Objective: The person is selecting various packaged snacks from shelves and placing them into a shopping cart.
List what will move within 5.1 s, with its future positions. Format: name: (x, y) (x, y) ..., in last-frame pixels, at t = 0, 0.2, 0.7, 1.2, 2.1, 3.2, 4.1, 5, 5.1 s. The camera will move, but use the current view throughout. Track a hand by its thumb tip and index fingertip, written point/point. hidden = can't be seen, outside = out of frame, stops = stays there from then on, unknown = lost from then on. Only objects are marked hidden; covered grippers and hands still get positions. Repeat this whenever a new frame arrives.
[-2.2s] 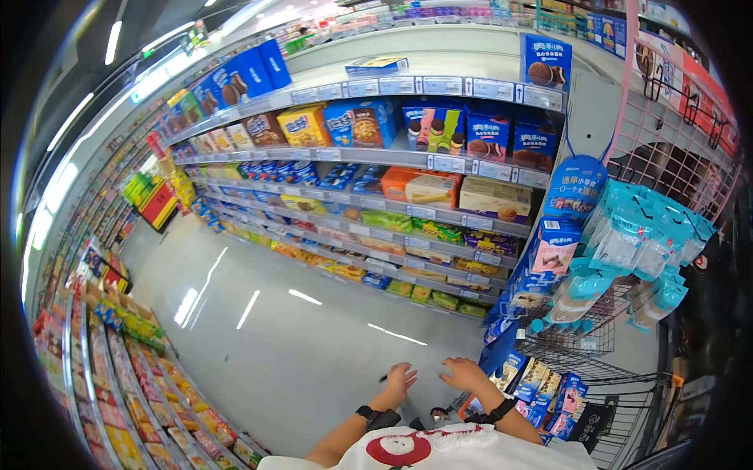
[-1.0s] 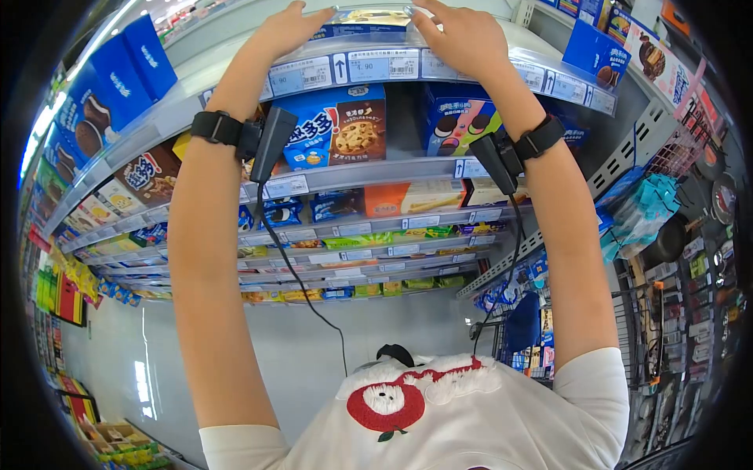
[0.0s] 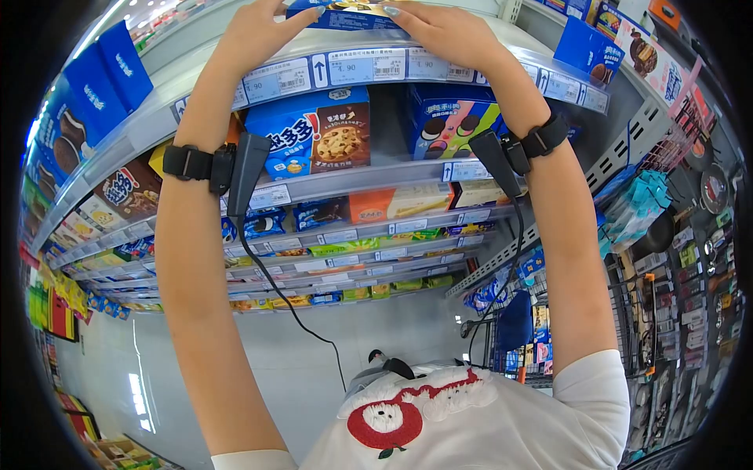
blue and cream Oreo wafer roll box: (348, 13) (348, 9) outside outside (588, 334) (585, 324) (529, 358) (536, 357) (547, 360)
left hand: (318, 15)/outside (314, 15)/outside (305, 10)/outside outside (568, 372)/(577, 338) (516, 396)/(507, 393) (532, 366)/(526, 366) (539, 360)/(529, 369) (547, 362)/(542, 370)
right hand: (398, 17)/(399, 10) (395, 19)/(392, 1) (390, 22)/outside outside (596, 343)/(600, 336) (599, 335)/(599, 327) (534, 364)/(531, 361) (537, 369)/(539, 362) (548, 375)/(551, 364)

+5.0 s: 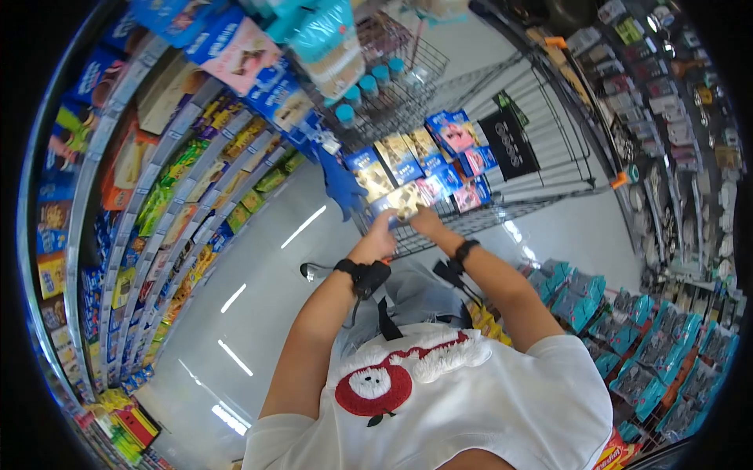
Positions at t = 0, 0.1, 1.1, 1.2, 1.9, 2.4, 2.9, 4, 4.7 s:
blue square Oreo chocolate cake box: hidden hidden hidden hidden hidden hidden hidden (193, 281) (457, 338)
left hand: (395, 209)/(401, 221) (390, 213)/(401, 222) (119, 222)/(112, 203) (94, 217)/(78, 198) unknown
right hand: (410, 217)/(416, 205) (408, 228)/(409, 210) (121, 202)/(105, 191) (95, 164)/(78, 149) unknown

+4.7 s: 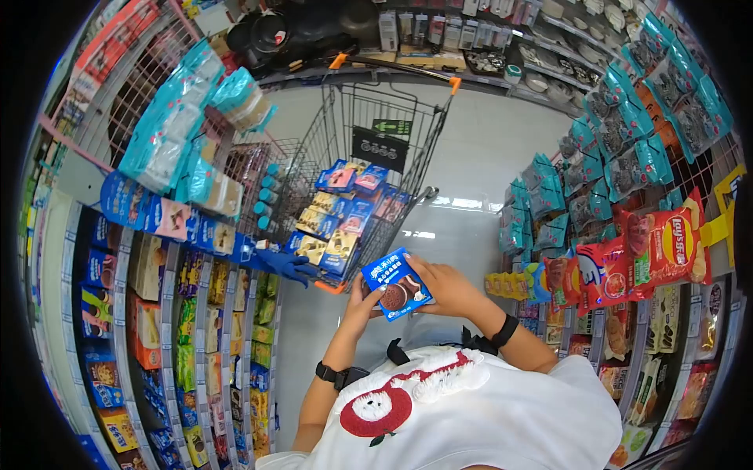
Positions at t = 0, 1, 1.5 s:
blue square Oreo chocolate cake box: (397, 284) (390, 173) (324, 169)
left hand: (381, 288)/(368, 270) (375, 170)/(371, 170) (311, 170)/(312, 176)
right hand: (417, 308)/(409, 258) (477, 285)/(476, 283) (468, 227)/(461, 220)

